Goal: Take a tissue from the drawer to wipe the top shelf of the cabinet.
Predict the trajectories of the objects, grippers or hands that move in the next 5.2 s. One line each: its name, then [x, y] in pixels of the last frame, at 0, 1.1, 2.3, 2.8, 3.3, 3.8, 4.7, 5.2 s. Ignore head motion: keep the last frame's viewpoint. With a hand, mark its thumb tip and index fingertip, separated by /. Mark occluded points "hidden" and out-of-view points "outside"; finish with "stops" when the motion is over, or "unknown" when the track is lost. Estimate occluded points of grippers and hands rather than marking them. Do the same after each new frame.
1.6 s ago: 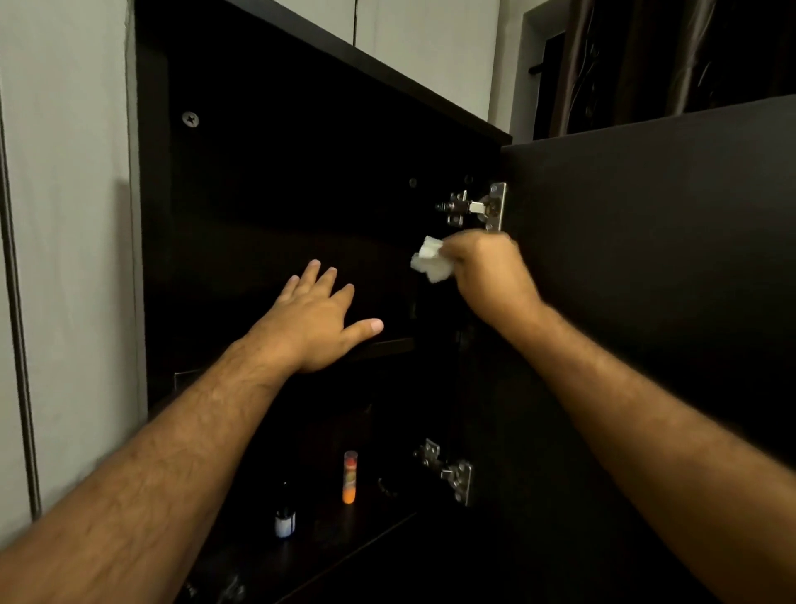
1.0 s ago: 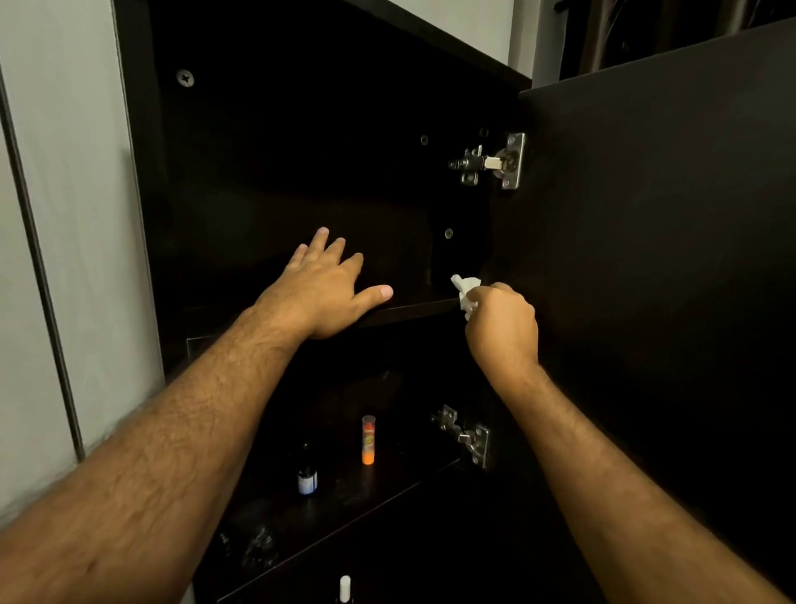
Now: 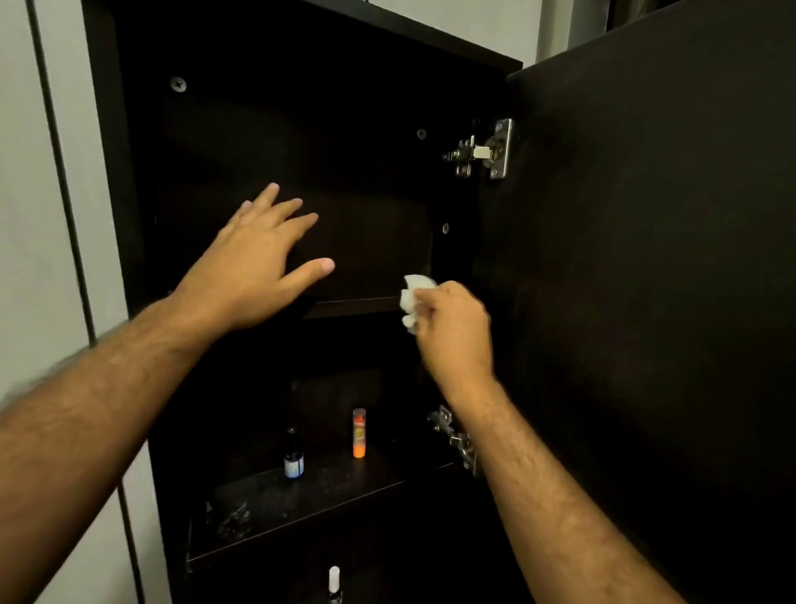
crumpled white tissue: [414, 300] [273, 316] [212, 309] [428, 302] [358, 359] outside outside outside
left hand: [332, 257]/[313, 205] [112, 287]/[52, 202] [125, 296]/[77, 217] [214, 280]/[162, 203] [276, 372]/[238, 299] outside outside outside
right hand: [423, 300]/[413, 299] [279, 310]/[267, 319] [201, 313]/[194, 299] [427, 289]/[426, 284] [365, 361]/[354, 350] outside outside outside

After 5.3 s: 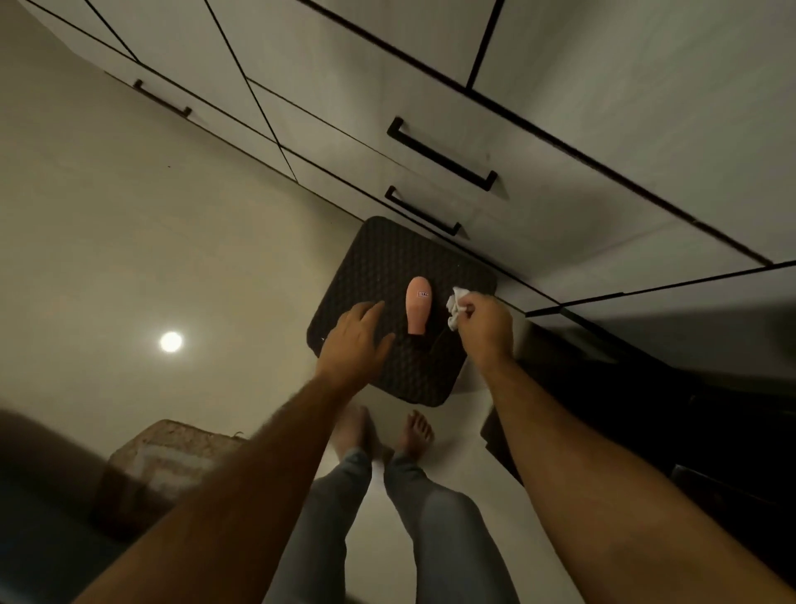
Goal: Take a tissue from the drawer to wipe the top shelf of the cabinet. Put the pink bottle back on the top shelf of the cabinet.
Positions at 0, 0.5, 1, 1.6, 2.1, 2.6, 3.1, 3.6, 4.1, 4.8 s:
crumpled white tissue: [456, 306] [452, 286] [450, 292] [450, 292] [450, 292] hidden hidden hidden hidden hidden
pink bottle with sticker: [418, 305] [418, 306] [421, 319] [598, 388] hidden hidden hidden hidden hidden hidden
left hand: [393, 333]/[379, 299] [409, 303]/[398, 292] [411, 321]/[411, 313] [598, 452]/[586, 400] unknown
right hand: [462, 309]/[456, 305] [449, 304]/[448, 298] [419, 322]/[425, 324] [636, 455]/[636, 420] unknown

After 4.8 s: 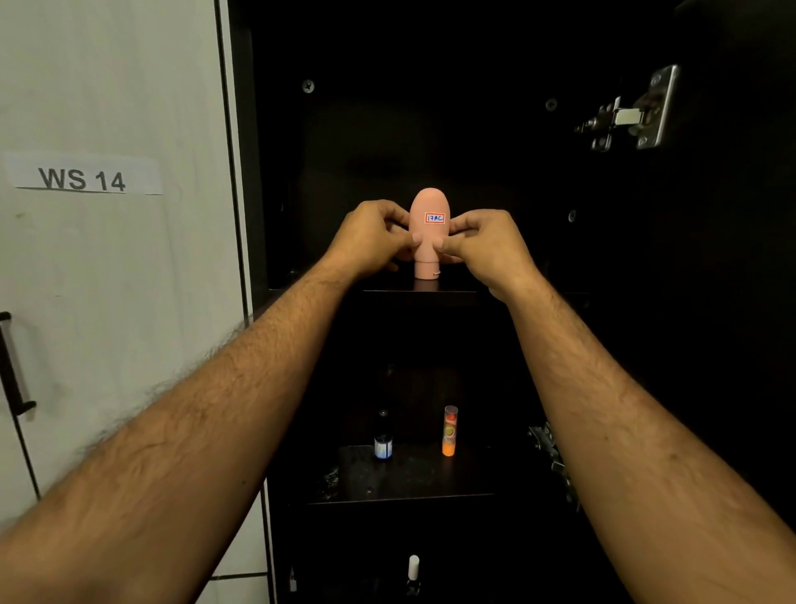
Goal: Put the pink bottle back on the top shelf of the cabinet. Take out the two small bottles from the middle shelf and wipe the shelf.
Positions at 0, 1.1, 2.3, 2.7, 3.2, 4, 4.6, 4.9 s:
small dark bottle with black cap: [383, 441] [383, 441] [383, 441] [382, 432] [384, 437] outside outside outside
small orange tube bottle: [449, 431] [449, 431] [449, 431] [450, 424] [444, 426] outside outside outside
left hand: [419, 235]/[416, 223] [429, 295]/[406, 228] [383, 444]/[368, 406] [391, 443]/[373, 415] [391, 446]/[371, 420] outside outside outside
right hand: [431, 243]/[437, 229] [449, 274]/[470, 243] [445, 445]/[462, 420] [436, 438]/[455, 418] [437, 441]/[440, 436] outside outside outside

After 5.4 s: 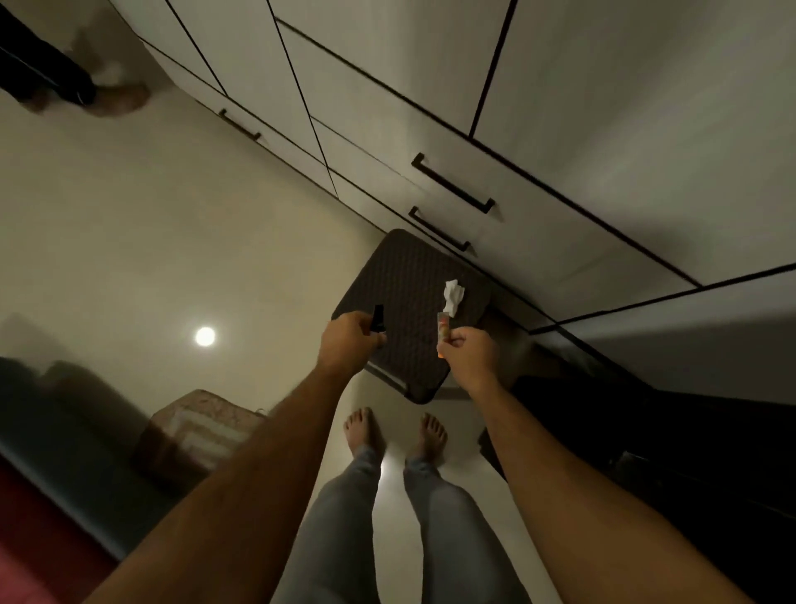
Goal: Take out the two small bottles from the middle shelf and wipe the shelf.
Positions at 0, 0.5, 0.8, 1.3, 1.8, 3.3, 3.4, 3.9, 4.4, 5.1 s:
crumpled white tissue: [453, 296] [453, 296] [453, 296] [452, 294] [473, 324] outside hidden hidden hidden hidden
small dark bottle with black cap: [378, 321] [391, 311] [392, 309] [419, 315] [419, 315] [419, 315] [419, 315] hidden hidden hidden
small orange tube bottle: [443, 335] [419, 315] [420, 315] [431, 320] [431, 320] [431, 320] [431, 320] hidden hidden hidden
left hand: [383, 335]/[375, 328] [395, 319]/[388, 318] [396, 316]/[390, 312] [394, 306]/[380, 297] [412, 330]/[398, 302] unknown
right hand: [441, 342]/[443, 349] [416, 321]/[422, 326] [417, 322]/[423, 323] [445, 291]/[463, 288] [479, 318]/[481, 321] unknown

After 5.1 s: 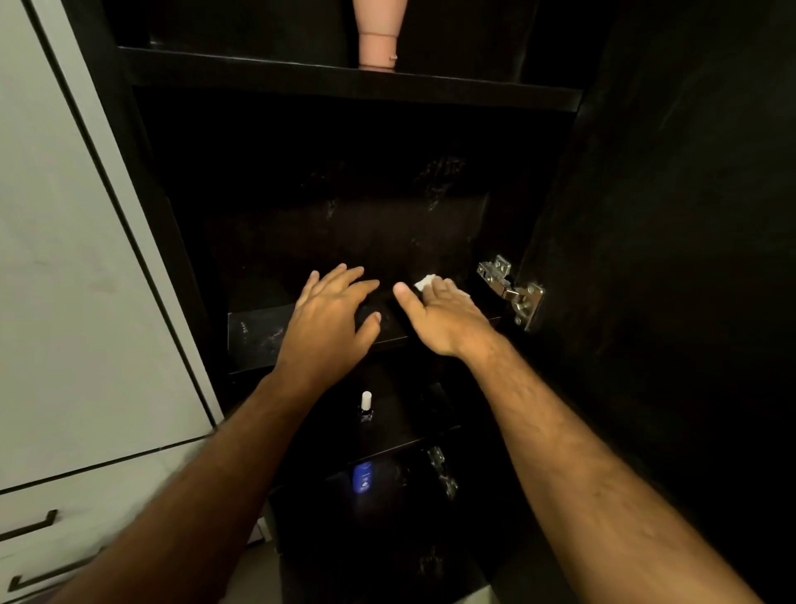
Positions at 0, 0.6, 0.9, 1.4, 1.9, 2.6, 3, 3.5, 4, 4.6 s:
crumpled white tissue: [428, 284] [455, 285] [459, 276] [467, 293] [453, 299] [476, 305] [438, 319] [437, 317] [387, 286] [343, 315]
left hand: [377, 308]/[373, 270] [382, 305]/[380, 270] [380, 311]/[376, 274] [377, 310]/[370, 277] [372, 309]/[366, 275] [341, 324]/[332, 290] [336, 335]/[327, 298] [337, 381]/[309, 320] [316, 399]/[296, 338] [309, 410]/[294, 353]
right hand: [398, 292]/[429, 284] [414, 304]/[439, 300] [416, 269]/[443, 291] [433, 294]/[448, 310] [425, 281]/[403, 324] [435, 297]/[415, 311] [398, 330]/[396, 314] [389, 317]/[389, 317] [379, 298]/[385, 287] [343, 339]/[335, 314]

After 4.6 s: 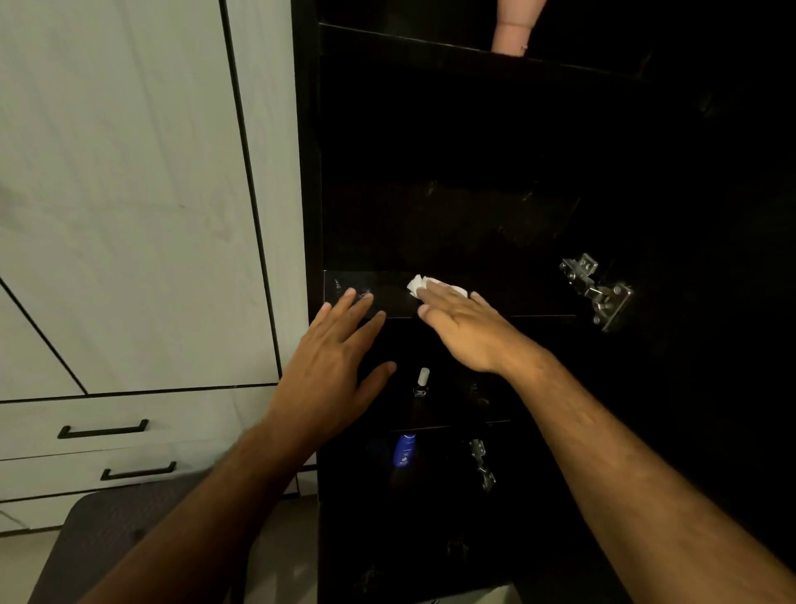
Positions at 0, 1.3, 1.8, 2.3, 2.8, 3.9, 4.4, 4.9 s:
crumpled white tissue: [427, 286] [399, 286] [404, 275] [378, 275] [352, 285] [342, 271] stops
left hand: [393, 360]/[382, 311] [352, 365]/[318, 299] [341, 361]/[303, 291] [339, 359]/[297, 293] [334, 360]/[296, 292] [323, 363]/[285, 297] [322, 372]/[286, 307] [320, 374]/[284, 308]
right hand: [426, 307]/[418, 286] [391, 316]/[386, 284] [387, 297]/[389, 277] [365, 299]/[362, 279] [338, 330]/[335, 286] [340, 332]/[324, 269] [338, 346]/[322, 275] [347, 334]/[329, 273]

